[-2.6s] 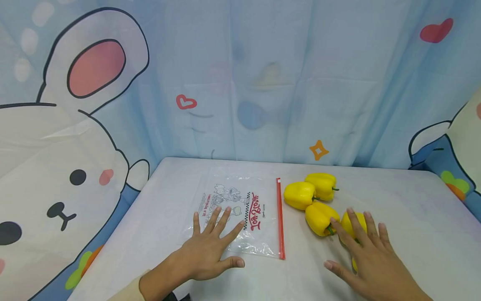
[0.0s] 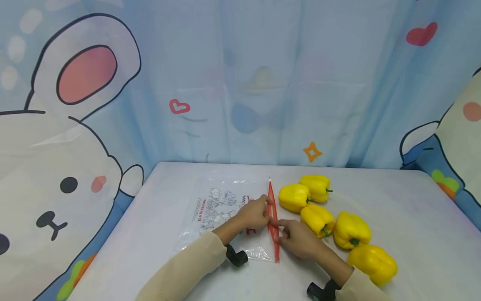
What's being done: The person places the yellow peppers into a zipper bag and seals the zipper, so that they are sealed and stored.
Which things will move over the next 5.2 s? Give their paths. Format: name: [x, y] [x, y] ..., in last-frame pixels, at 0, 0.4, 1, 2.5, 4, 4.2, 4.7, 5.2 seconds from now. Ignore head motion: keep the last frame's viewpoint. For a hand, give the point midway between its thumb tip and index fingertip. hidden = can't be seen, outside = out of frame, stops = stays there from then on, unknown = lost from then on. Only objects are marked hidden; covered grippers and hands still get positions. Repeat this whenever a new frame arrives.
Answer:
left hand: [284, 208] [284, 207] [284, 209] [287, 202] [268, 202] [268, 199] stops

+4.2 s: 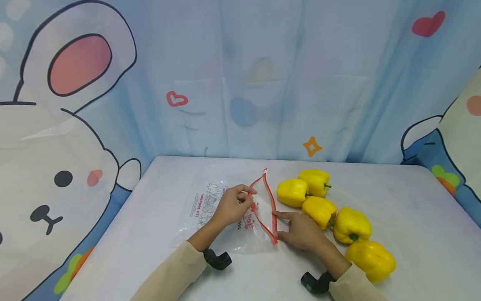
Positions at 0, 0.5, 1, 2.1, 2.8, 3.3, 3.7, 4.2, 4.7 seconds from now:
right hand: [287, 222] [287, 222] [287, 222] [286, 223] [296, 228] [334, 205] [332, 203] [330, 207] [330, 210]

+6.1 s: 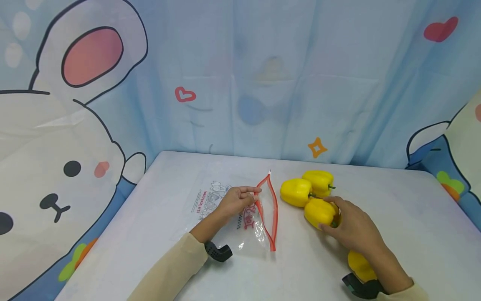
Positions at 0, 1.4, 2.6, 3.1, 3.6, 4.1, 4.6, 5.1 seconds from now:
yellow bell pepper: [321, 213] [323, 207] [330, 199] [332, 199] [333, 198] [317, 196] [295, 196] [281, 199]
right hand: [333, 213] [335, 203] [345, 197] [343, 195] [346, 193] [333, 190] [314, 189] [302, 192]

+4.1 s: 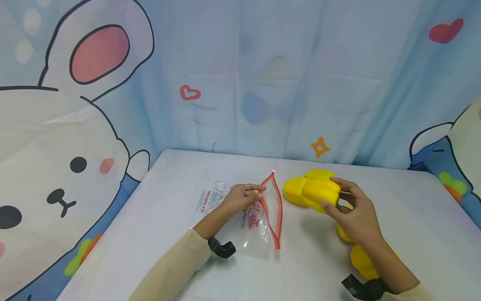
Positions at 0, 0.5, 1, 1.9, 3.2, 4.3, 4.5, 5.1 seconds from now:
yellow bell pepper: [321, 195] [299, 195] [285, 197] [276, 204] [273, 205] stops
right hand: [337, 189] [318, 188] [306, 191] [295, 197] [289, 200] stops

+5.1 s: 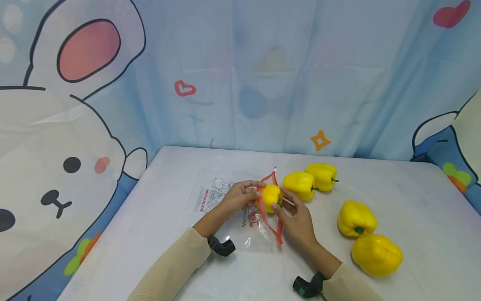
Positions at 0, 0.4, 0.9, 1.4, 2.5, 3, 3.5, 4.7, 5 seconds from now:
yellow bell pepper: [269, 199] [269, 199] [268, 198] [267, 197] [266, 196] [265, 194] [264, 193] [260, 190] [260, 189]
right hand: [288, 195] [288, 196] [286, 195] [286, 193] [286, 192] [284, 190] [283, 189] [280, 187] [279, 186]

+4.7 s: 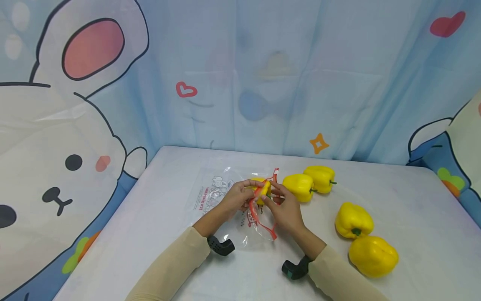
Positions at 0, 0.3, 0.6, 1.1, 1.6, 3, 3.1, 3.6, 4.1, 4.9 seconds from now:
right hand: [279, 188] [279, 187] [279, 188] [278, 187] [279, 188] [365, 223] [369, 224] [379, 240] [379, 245] [381, 247]

